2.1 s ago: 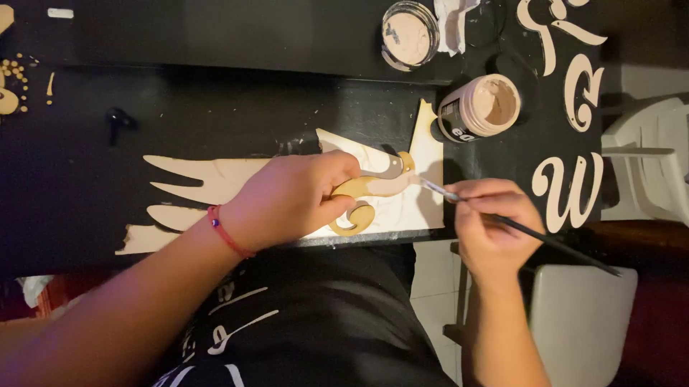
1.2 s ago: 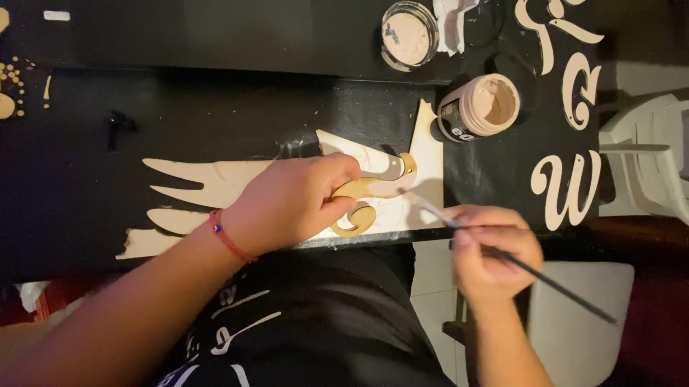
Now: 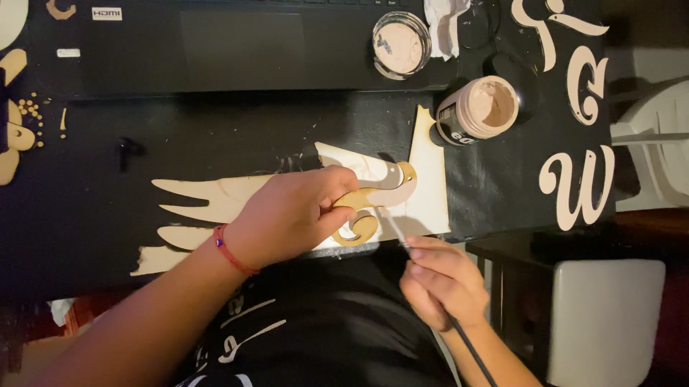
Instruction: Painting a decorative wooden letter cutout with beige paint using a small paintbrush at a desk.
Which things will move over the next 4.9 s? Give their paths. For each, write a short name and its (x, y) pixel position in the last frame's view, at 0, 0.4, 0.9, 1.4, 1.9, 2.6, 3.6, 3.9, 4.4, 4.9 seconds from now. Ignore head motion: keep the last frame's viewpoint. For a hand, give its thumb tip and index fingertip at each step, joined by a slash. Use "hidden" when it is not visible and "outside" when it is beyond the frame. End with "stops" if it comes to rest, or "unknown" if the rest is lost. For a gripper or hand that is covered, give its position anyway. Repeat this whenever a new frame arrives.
small black-handled paintbrush: (439, 300) (442, 299) (527, 231) (516, 196) (503, 245) (552, 183) (516, 163) (570, 180) (501, 139) (507, 117)
left hand: (346, 214)/(337, 209) (349, 214)/(344, 206) (353, 212)/(369, 191) (350, 211)/(366, 189) (356, 210)/(372, 179) (349, 211)/(369, 189) stops
right hand: (416, 266)/(414, 267) (405, 262)/(411, 270) (464, 211)/(472, 214) (457, 179)/(471, 182) (446, 211)/(454, 209) (479, 170)/(488, 173) (442, 174)/(451, 163) (484, 182)/(493, 180) (432, 157)/(436, 149) (437, 142)/(440, 142)

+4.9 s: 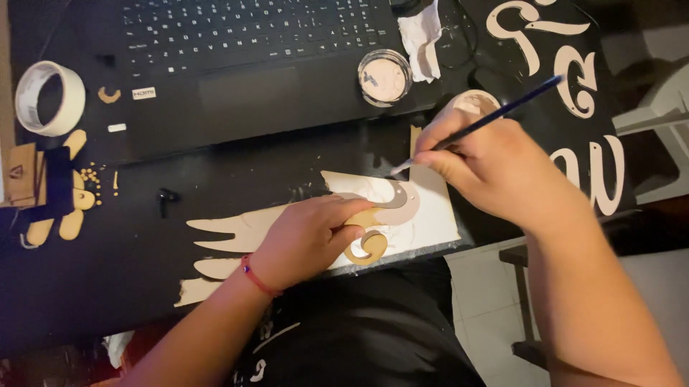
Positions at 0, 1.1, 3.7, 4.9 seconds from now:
small black-handled paintbrush: (476, 126) (475, 137) hidden (564, 109)
right hand: (418, 156)/(423, 155) (438, 176)/(441, 176) outside (515, 112)/(517, 114)

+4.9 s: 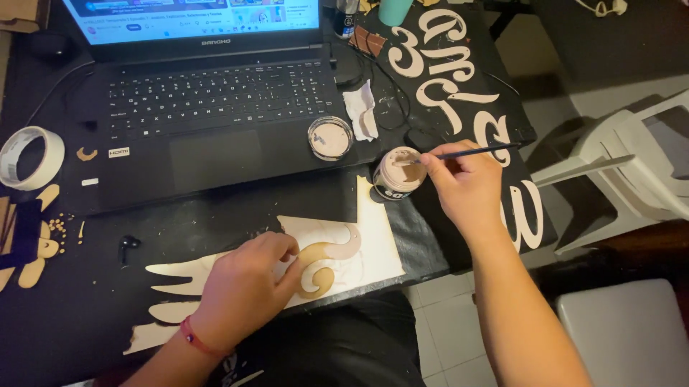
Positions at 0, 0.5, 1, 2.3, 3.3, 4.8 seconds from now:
small black-handled paintbrush: (461, 154) (497, 172) (386, 226) (390, 221) (396, 227) (410, 221)
left hand: (298, 261)/(290, 258) (304, 306)/(302, 298) (298, 305)/(296, 300) stops
right hand: (427, 157)/(429, 158) (470, 167)/(476, 174) (352, 237)/(358, 236) (348, 234)/(350, 236) (349, 238)/(350, 241) (370, 235)/(371, 242)

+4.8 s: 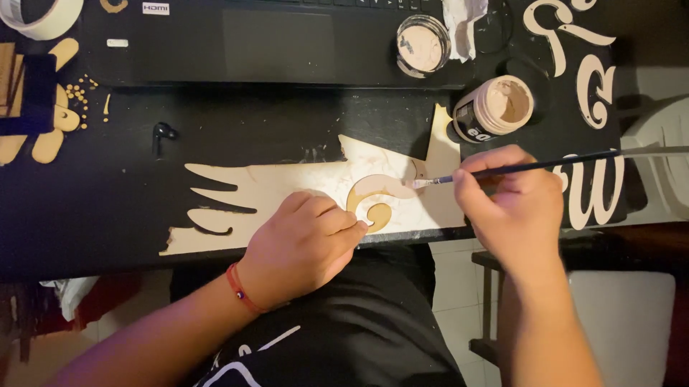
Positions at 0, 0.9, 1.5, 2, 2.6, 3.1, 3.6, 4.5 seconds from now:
small black-handled paintbrush: (519, 168) (462, 181) (480, 181) (475, 182) (488, 188) (509, 189) (519, 191) (533, 193)
right hand: (459, 176)/(457, 184) (420, 187)/(419, 190) (427, 185)/(431, 189) (424, 184)/(429, 187) (438, 193)/(441, 195) (455, 193)/(460, 196) (462, 194)/(466, 196) (475, 192)/(480, 197)

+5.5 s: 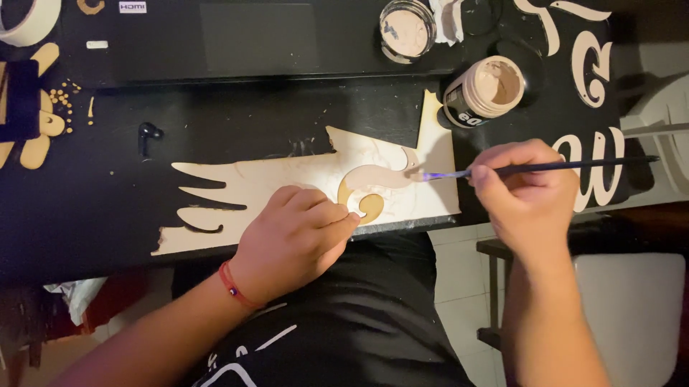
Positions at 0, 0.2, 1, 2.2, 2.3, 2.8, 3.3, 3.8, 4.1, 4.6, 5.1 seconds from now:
small black-handled paintbrush: (534, 168) (494, 174) (606, 212) (615, 257) (615, 257) (623, 270) (586, 265) (576, 240) (567, 231) (543, 222) (513, 194)
curly S-shaped wooden letter: (372, 175) (372, 176) (373, 178) (373, 174) (372, 172) (377, 187) (390, 208) (388, 211) (386, 212) (363, 196) (363, 193)
left hand: (343, 228)/(353, 224) (342, 229)/(353, 224) (365, 237)/(325, 203) (356, 198)/(335, 143) (357, 199)/(327, 150) (347, 181)/(353, 151) (372, 171)/(392, 172) (373, 175)/(367, 170) (376, 183)/(373, 173) (361, 169)/(373, 150) (335, 194)/(353, 169)
right hand: (474, 169)/(481, 175) (448, 178)/(452, 180) (624, 226)/(630, 216) (621, 272)/(628, 254) (621, 273)/(626, 256) (619, 276)/(626, 261) (563, 254)/(581, 250) (536, 230)/(543, 224) (525, 219)/(532, 214) (514, 215)/(521, 212) (476, 192)/(476, 193)

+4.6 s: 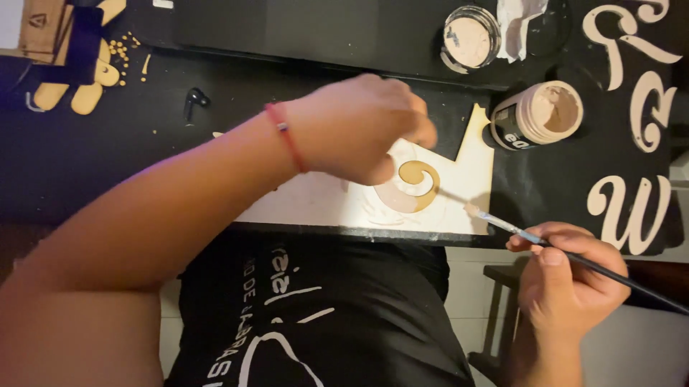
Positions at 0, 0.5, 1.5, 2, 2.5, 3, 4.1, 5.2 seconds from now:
small black-handled paintbrush: (577, 259) (550, 224) (533, 203) (529, 219) (517, 221) (533, 226) (523, 235) (535, 224)
left hand: (397, 170)/(412, 154) (364, 191)/(388, 169) (393, 177)/(384, 182) (386, 165)/(370, 188) (382, 165)/(370, 186) (379, 157)/(367, 185) stops
right hand: (546, 247)/(555, 245) (510, 216)/(510, 217) (480, 194)/(488, 205) (475, 204)/(487, 216) (466, 204)/(477, 217) (474, 202)/(475, 216) (470, 201)/(481, 217) (485, 199)/(494, 214)

